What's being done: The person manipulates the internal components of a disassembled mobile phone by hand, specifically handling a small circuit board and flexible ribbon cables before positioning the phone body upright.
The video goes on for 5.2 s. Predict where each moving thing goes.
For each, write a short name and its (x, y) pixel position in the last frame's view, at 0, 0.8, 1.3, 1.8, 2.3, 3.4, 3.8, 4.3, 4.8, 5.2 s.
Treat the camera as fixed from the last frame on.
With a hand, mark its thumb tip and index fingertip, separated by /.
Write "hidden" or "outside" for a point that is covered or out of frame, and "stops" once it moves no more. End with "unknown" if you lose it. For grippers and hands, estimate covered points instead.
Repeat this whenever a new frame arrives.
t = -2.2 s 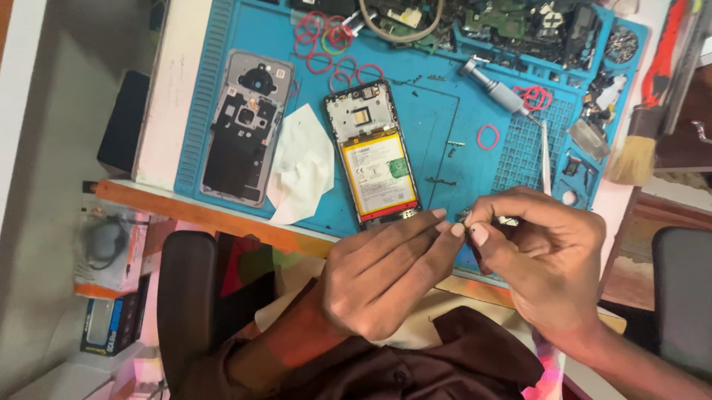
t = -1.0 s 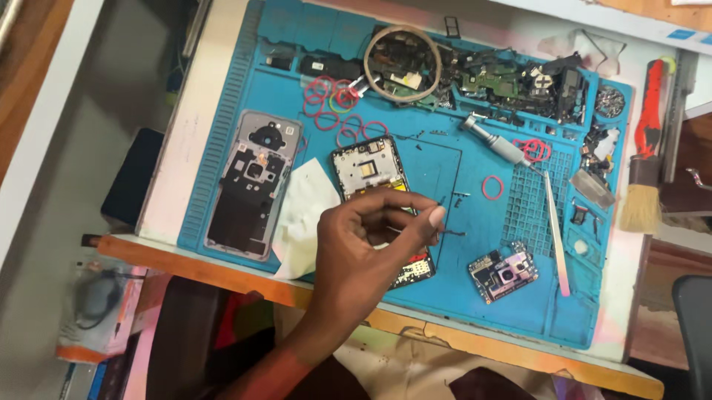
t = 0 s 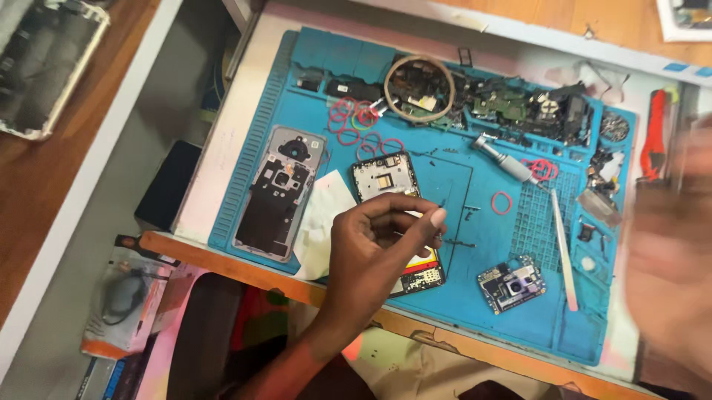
small thin dark flex ribbon cable: (443, 208) (442, 214) (436, 250) (437, 262) (436, 263) (429, 265) stops
left hand: (437, 217)/(437, 215) (436, 223)/(433, 214) (428, 263)/(424, 227) (432, 281)/(434, 225) (425, 270)/(426, 254) (421, 279)/(424, 262) (419, 280)/(419, 262) stops
right hand: (682, 217)/(667, 166) (467, 226)/(442, 218) (451, 263)/(430, 259) (451, 277)/(434, 265) (444, 282)/(442, 264) (441, 274)/(448, 258) stops

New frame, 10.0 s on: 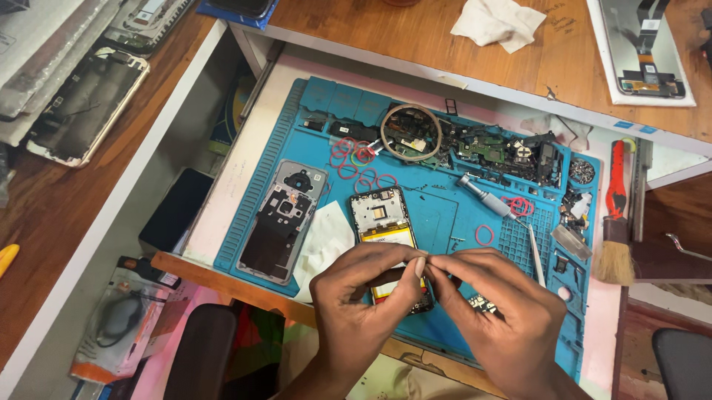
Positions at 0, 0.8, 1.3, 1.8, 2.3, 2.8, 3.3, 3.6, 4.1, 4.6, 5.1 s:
small thin dark flex ribbon cable: (427, 259) (428, 257) (424, 260) (421, 256) (423, 257) (427, 264) (437, 259) (445, 251) stops
left hand: (416, 268)/(415, 249) (416, 266)/(418, 247) (415, 269)/(412, 250) (414, 262)/(411, 244) (415, 263)/(407, 242) (415, 266)/(411, 250) (418, 278)/(413, 260) (407, 281)/(390, 285) (428, 274)/(421, 253) (425, 274)/(424, 252) (417, 270)/(422, 248)
right hand: (438, 272)/(445, 251) (439, 270)/(443, 251) (436, 274)/(442, 252) (434, 273)/(430, 251) (439, 266)/(421, 264) (447, 260)/(425, 267) (459, 248)/(439, 257) (465, 245)/(445, 253) (462, 252)/(440, 249) (462, 254)/(440, 251) (462, 262)/(442, 244)

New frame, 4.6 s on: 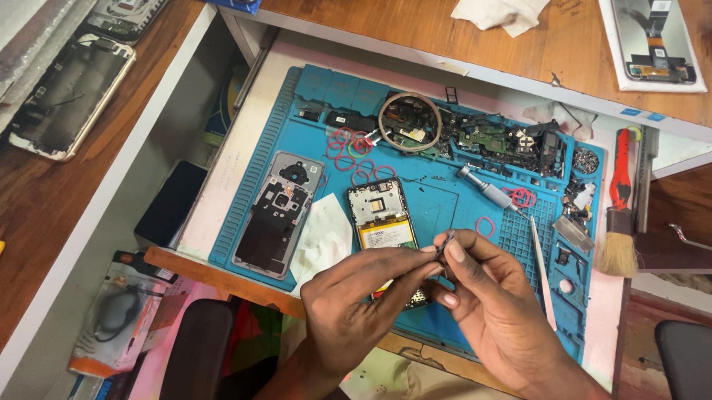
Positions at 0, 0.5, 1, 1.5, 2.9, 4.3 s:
small thin dark flex ribbon cable: (442, 250) (445, 248) (444, 253) (443, 251) (437, 253) (443, 295)
left hand: (425, 271)/(424, 248) (416, 267)/(422, 244) (416, 266)/(418, 245) (403, 260)/(411, 242) (414, 270)/(415, 243) (427, 304)/(418, 274)
right hand: (463, 250)/(440, 246) (463, 258)/(443, 239) (460, 261)/(445, 249) (472, 255)/(452, 240) (467, 255)/(454, 238) (470, 284)/(468, 271)

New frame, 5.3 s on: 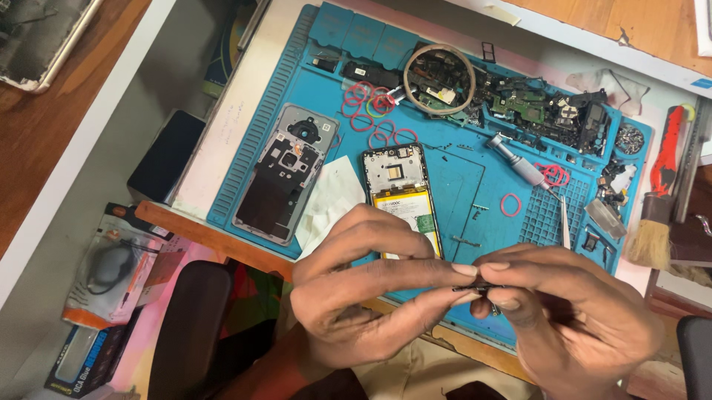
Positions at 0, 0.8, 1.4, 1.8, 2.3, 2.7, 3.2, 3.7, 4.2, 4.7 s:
small thin dark flex ribbon cable: (476, 287) (473, 279) (471, 278) (476, 279) (459, 255) (467, 268) (440, 232) (453, 243) (469, 229) (459, 239)
left hand: (461, 296)/(459, 262) (452, 289)/(454, 258) (453, 286)/(453, 259) (457, 287)/(452, 269) (443, 266)/(429, 249) (454, 277)/(445, 251) (427, 240)/(426, 233) (429, 241)/(442, 248) (418, 233)/(463, 234) (434, 252)/(436, 231)
right hand: (497, 281)/(502, 262) (490, 278)/(497, 256) (488, 276)/(496, 259) (490, 274)/(497, 262) (491, 284)/(492, 236) (485, 273)/(490, 255) (471, 263)/(476, 224) (466, 248)/(474, 228) (496, 239)/(491, 218) (487, 246)/(473, 229)

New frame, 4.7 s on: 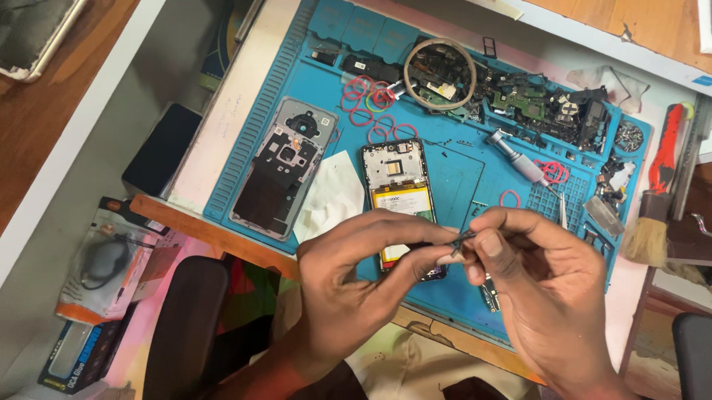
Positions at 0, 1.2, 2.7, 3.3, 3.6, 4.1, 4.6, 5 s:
small thin dark flex ribbon cable: (463, 238) (457, 259) (467, 286) (468, 324) (469, 319) (476, 315) (474, 288) (479, 286)
left hand: (438, 251)/(440, 229) (447, 255)/(436, 238) (454, 282)/(449, 261) (460, 313)/(452, 303) (460, 311)/(452, 297) (457, 308)/(446, 296) (458, 296)/(442, 282) (452, 292)/(443, 276)
right hand: (490, 245)/(476, 227) (478, 260)/(488, 237) (482, 281)/(522, 244) (471, 347)/(493, 306) (457, 320)/(489, 309) (457, 334)/(495, 284) (479, 301)/(470, 275) (483, 294)/(479, 279)

